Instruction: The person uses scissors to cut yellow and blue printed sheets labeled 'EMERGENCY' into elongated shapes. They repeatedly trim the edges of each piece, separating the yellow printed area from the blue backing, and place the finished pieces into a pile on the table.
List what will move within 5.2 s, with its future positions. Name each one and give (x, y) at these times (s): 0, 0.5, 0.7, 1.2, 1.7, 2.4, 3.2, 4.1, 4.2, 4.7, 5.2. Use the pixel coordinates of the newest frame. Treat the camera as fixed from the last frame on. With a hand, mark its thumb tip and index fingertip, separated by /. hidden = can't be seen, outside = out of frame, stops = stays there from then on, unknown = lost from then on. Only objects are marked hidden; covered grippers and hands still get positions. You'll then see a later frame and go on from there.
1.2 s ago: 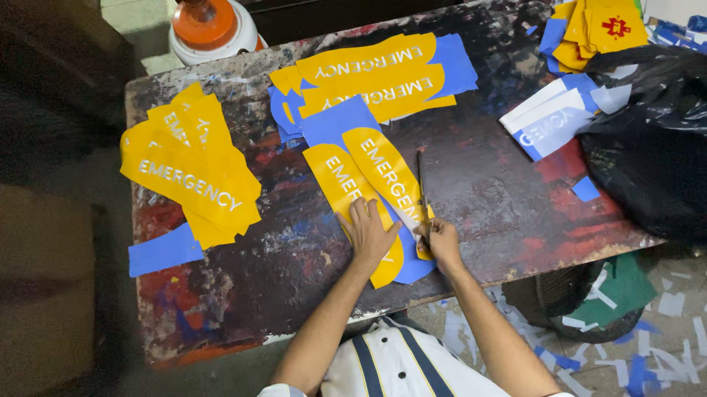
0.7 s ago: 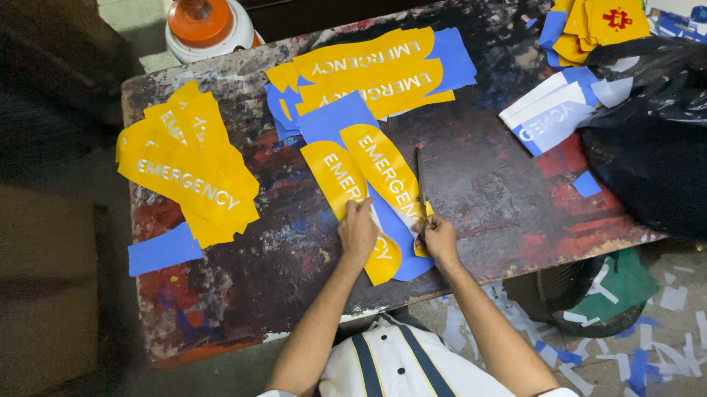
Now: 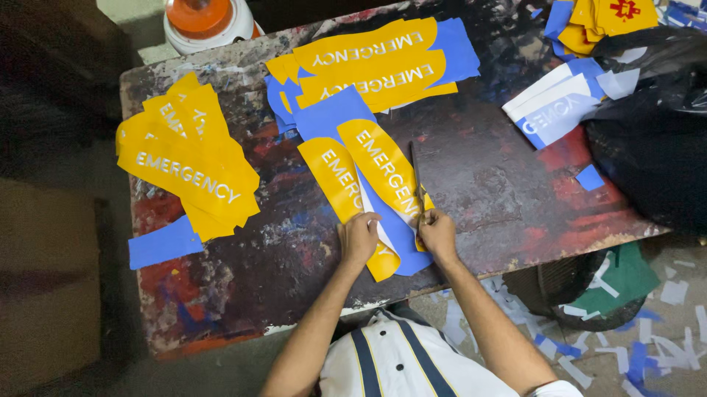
large metal scissors: (420, 194) (414, 194) (409, 195) (441, 267) (446, 344) (412, 315) (411, 315) (416, 310) (415, 308) (416, 301) (415, 299)
left hand: (376, 221)/(378, 215) (387, 245)/(390, 222) (386, 246)/(390, 244) (390, 255)/(393, 241) (392, 254)/(395, 240) (392, 253)/(395, 240) (390, 252)/(394, 237) (387, 246)/(388, 238) (386, 246)/(388, 237) (383, 244)/(385, 231) (382, 245)/(384, 230)
right hand: (413, 219)/(420, 225) (408, 220)/(421, 226) (402, 227)/(420, 228) (445, 291)/(450, 301) (456, 368)/(463, 391) (412, 336)/(419, 358) (408, 334)/(416, 357) (418, 327)/(426, 351) (418, 323)/(426, 348) (417, 315)/(430, 340) (417, 315)/(429, 339)

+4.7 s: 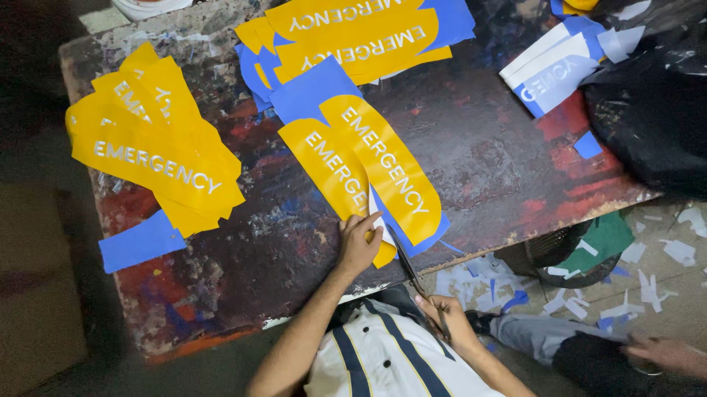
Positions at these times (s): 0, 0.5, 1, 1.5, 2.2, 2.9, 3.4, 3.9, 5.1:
large metal scissors: (416, 283) (416, 281) (412, 272) (411, 270) (408, 264) (408, 264) (407, 256) (407, 257) (394, 240)
blue sheet with two yellow EMERGENCY labels: (355, 161) (353, 162) (350, 162) (350, 163) (349, 163) (345, 165) (341, 165) stops
left hand: (381, 229)/(382, 215) (380, 230)/(381, 214) (379, 230)/(377, 211) (378, 230)/(377, 211) (376, 220)/(358, 193) (354, 206)/(333, 179) (352, 205)/(332, 182) stops
right hand: (418, 298)/(433, 321) (418, 298)/(432, 320) (415, 285)/(426, 307) (414, 285)/(427, 306) (410, 278)/(424, 296) (412, 276)/(426, 295) (410, 269)/(425, 288) (413, 268)/(426, 289) (400, 250)/(414, 271)

